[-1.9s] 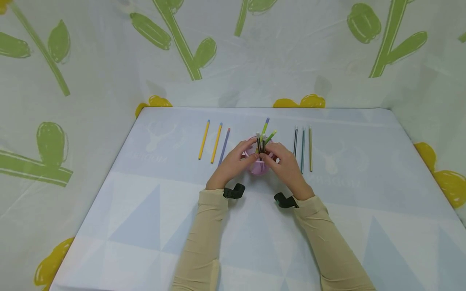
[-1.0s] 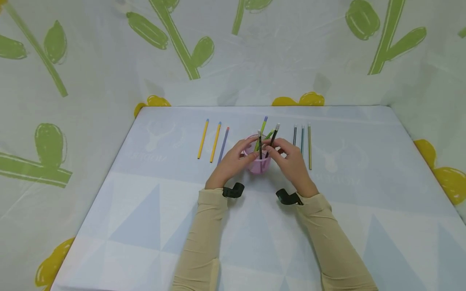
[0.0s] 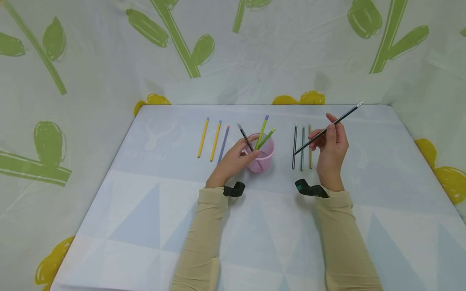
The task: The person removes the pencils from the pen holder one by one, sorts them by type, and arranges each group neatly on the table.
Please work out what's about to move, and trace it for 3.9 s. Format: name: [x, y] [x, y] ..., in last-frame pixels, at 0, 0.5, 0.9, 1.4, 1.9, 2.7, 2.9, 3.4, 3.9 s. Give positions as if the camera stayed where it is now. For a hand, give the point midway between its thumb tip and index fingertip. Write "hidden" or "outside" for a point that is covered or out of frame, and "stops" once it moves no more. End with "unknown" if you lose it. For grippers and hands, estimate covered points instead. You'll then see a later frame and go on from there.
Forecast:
black striped pencil: [328, 129] [324, 139] [322, 146] [318, 150] stops
lime pencil with purple cap: [261, 133] [261, 133] [261, 133] [261, 133] [261, 133] [261, 133] [261, 133] [260, 137] [242, 128]
left hand: [258, 144] [260, 143] [261, 143] [263, 147] [263, 150] [264, 150] [264, 152] [263, 145] [248, 130]
right hand: [328, 121] [326, 130] [324, 142] [321, 146] [319, 139] [276, 146] [269, 149] [266, 151] [265, 151]

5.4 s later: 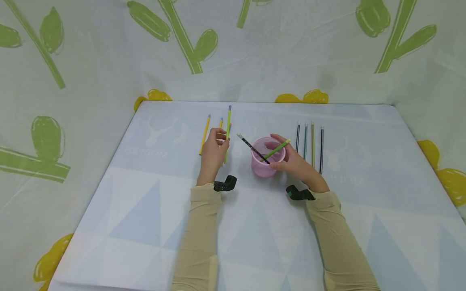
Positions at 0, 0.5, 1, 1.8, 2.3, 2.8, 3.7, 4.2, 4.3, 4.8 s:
lime pencil with purple cap: [227, 134] [230, 142] stops
black pencil with white markings: [253, 150] [253, 150] [253, 150] [253, 150] [253, 150] [253, 150] [253, 150] [255, 152] [256, 153] [262, 154]
left hand: [226, 136] [230, 147] [231, 148] [236, 141] [244, 141] [254, 140] stops
right hand: [269, 150] [269, 150] [269, 149] [269, 150] [269, 148] [270, 146] [272, 141] [254, 153] [252, 153] [256, 157]

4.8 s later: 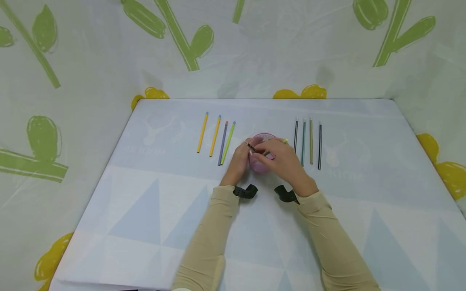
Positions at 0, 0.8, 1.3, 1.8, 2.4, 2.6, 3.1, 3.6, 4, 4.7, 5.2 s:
black pencil with white markings: [256, 151] [299, 128] [321, 126] [326, 128] [330, 137] [331, 139] [333, 142] [331, 144] [328, 146] [323, 146] [323, 146]
right hand: [254, 154] [297, 124] [323, 115] [329, 117] [334, 125] [336, 127] [336, 132] [332, 136] [330, 138] stops

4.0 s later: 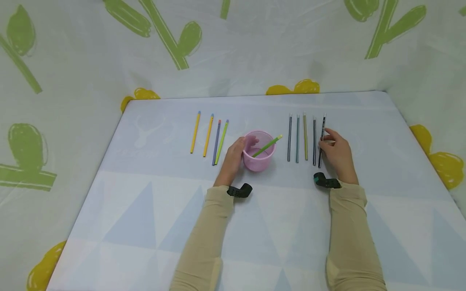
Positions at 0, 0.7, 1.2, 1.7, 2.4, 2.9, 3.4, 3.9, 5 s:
left hand: [249, 138] [249, 138] [249, 138] [248, 137] [248, 138] [248, 138] [248, 138] [246, 137] [263, 139]
right hand: [323, 133] [322, 134] [321, 133] [321, 125] [312, 125] [292, 129] [276, 137] [260, 143] [261, 145]

